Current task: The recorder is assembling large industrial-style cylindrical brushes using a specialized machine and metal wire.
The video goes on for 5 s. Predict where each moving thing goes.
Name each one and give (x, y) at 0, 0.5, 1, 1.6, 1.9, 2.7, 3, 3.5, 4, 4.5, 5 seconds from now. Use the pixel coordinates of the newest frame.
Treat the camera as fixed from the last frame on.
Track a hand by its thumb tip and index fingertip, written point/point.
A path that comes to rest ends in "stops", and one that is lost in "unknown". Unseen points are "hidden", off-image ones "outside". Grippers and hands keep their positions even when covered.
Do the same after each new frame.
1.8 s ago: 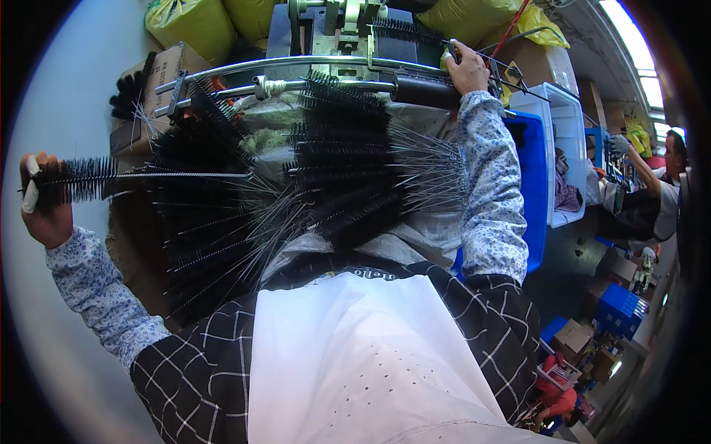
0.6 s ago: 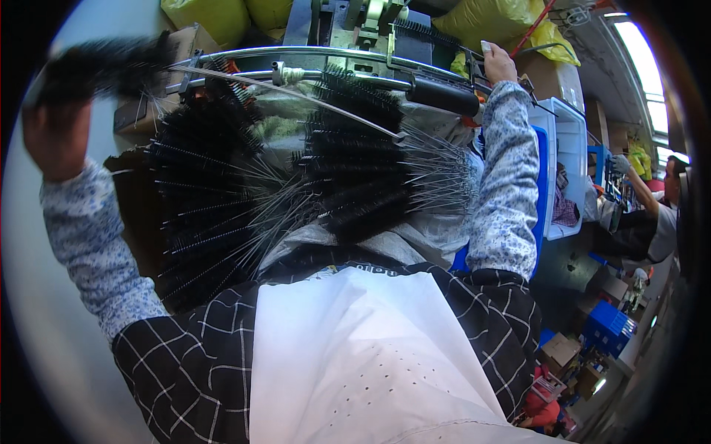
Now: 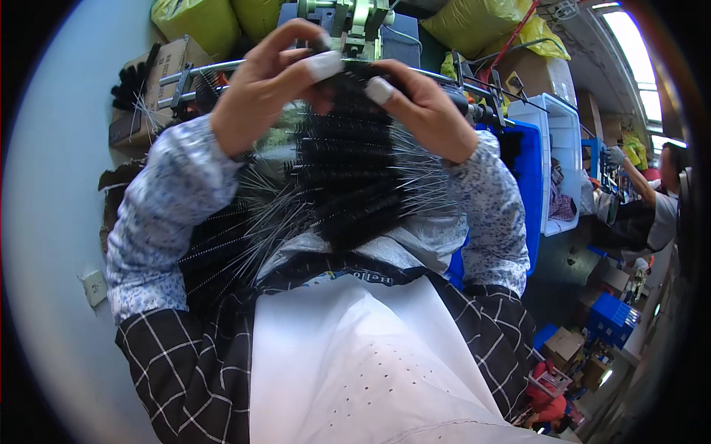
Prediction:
black bristle brush with wire handle: (361, 75) (413, 46) (405, 37) (408, 38) (354, 28) (423, 39) (443, 43) hidden hidden hidden hidden
black bristle brush with wire handle: hidden (202, 175) (201, 180) (185, 175) (195, 193) (181, 222) (160, 191) hidden hidden hidden hidden
black bristle brush with wire handle: hidden hidden hidden hidden hidden hidden hidden hidden hidden (183, 124) (459, 22)
sliding machine carriage with black grip: (428, 98) (419, 96) (419, 96) (406, 94) (335, 85) (431, 98) stops
left hand: (313, 62)/(324, 44) (163, 184)/(166, 151) (156, 180)/(157, 160) (112, 176)/(111, 159) (153, 215)/(148, 177) (132, 241)/(114, 221) (79, 197)/(75, 183) (144, 256)/(151, 250) (144, 233)/(161, 226) (148, 222)/(158, 213) (136, 145)/(131, 123)
right hand: (382, 95)/(370, 72) (426, 56)/(429, 40) (422, 46)/(415, 28) (429, 55)/(436, 42) (373, 44)/(382, 35) (474, 54)/(478, 51) (491, 76)/(486, 67) (299, 140)/(268, 121) (251, 210)/(241, 174) (194, 150)/(179, 130) (459, 7)/outside

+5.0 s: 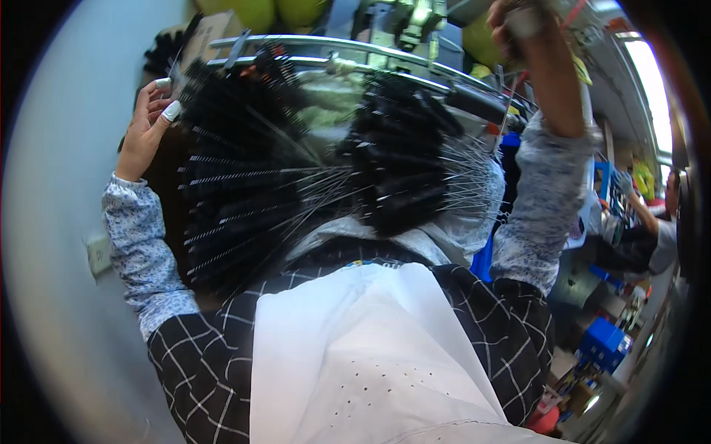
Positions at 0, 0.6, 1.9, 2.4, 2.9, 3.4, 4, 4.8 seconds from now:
black bristle brush with wire handle: (520, 39) (457, 50) (421, 32) (413, 28) (468, 49) hidden hidden hidden
black bristle brush with wire handle: hidden (211, 110) (105, 113) (137, 90) (254, 27) (493, 96) (449, 46) (448, 38)
sliding machine carriage with black grip: (475, 102) (475, 102) (419, 86) (404, 79) (465, 104) (462, 101) (457, 98) (457, 98)
left hand: (172, 106)/(168, 84) (165, 68)/(171, 47) unknown
right hand: (524, 27)/(502, 1) (469, 63)/(467, 49) (450, 53)/(457, 45) (437, 50)/(445, 40) (503, 63)/(503, 59) (507, 113)/(486, 86) (456, 55)/(454, 41) (459, 50)/(446, 34)

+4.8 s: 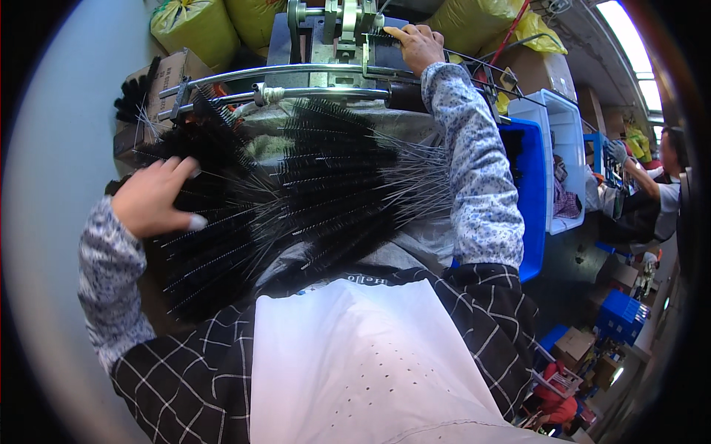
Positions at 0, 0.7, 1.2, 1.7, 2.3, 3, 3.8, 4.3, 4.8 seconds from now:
black bristle brush with wire handle: (389, 34) (384, 40) (327, 33) (403, 39) hidden hidden hidden hidden hidden
black bristle brush with wire handle: hidden (211, 223) (208, 218) (45, 230) (304, 89) (393, 46) (395, 38) (328, 33) (402, 41)
black bristle brush with wire handle: hidden hidden hidden hidden hidden (184, 180) (159, 184) (184, 209) (164, 212)
sliding machine carriage with black grip: (408, 97) (390, 94) (319, 91) (419, 98) (413, 97) (406, 95) (401, 94) (314, 93) (406, 94)
left hand: (198, 226)/(196, 171) (176, 255)/(174, 221) (173, 243)/(175, 221) unknown
right hand: (403, 44)/(386, 31) (415, 55)/(422, 41) (350, 47)/(359, 37) (436, 56)/(439, 46) (404, 100)/(390, 79) (407, 56)/(406, 42) (421, 54)/(428, 41) (348, 47)/(355, 39) (428, 56)/(434, 42)

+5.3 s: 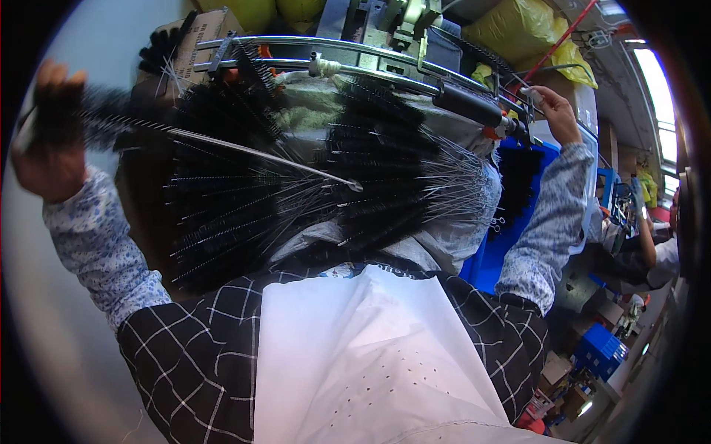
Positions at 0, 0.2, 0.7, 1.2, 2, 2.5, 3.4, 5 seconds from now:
black bristle brush with wire handle: (128, 122) (308, 43) (448, 48) (442, 38) (412, 28) (411, 28) hidden hidden
black bristle brush with wire handle: hidden hidden (247, 91) (251, 101) (116, 90) (149, 59) (424, 59) (461, 47)
sliding machine carriage with black grip: (467, 105) (467, 105) (467, 105) (467, 105) (416, 82) (415, 83) hidden (466, 99)
right hand: (534, 95)/(527, 88) (484, 104)/(463, 81) (457, 60)/(460, 48) (456, 53)/(452, 36) (439, 49)/(445, 43) (438, 50)/(447, 40) (450, 89)/(434, 59) (483, 72)/(497, 57)

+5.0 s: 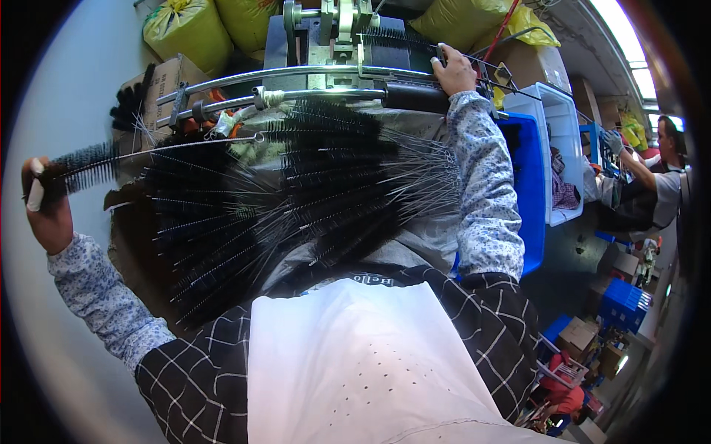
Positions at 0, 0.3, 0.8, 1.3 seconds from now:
black bristle brush with wire handle: (409, 42) (362, 35) (344, 35) (409, 37)
black bristle brush with wire handle: (102, 163) (94, 148) (121, 119) (154, 76)
sliding machine carriage with black grip: (417, 95) (369, 92) (347, 91) (425, 95)
left hand: (40, 183)/(44, 163) (18, 196)/(21, 166) unknown
right hand: (437, 61)/(447, 43) (393, 49)/(399, 41) (375, 49)/(383, 39) (451, 47)/(453, 43)

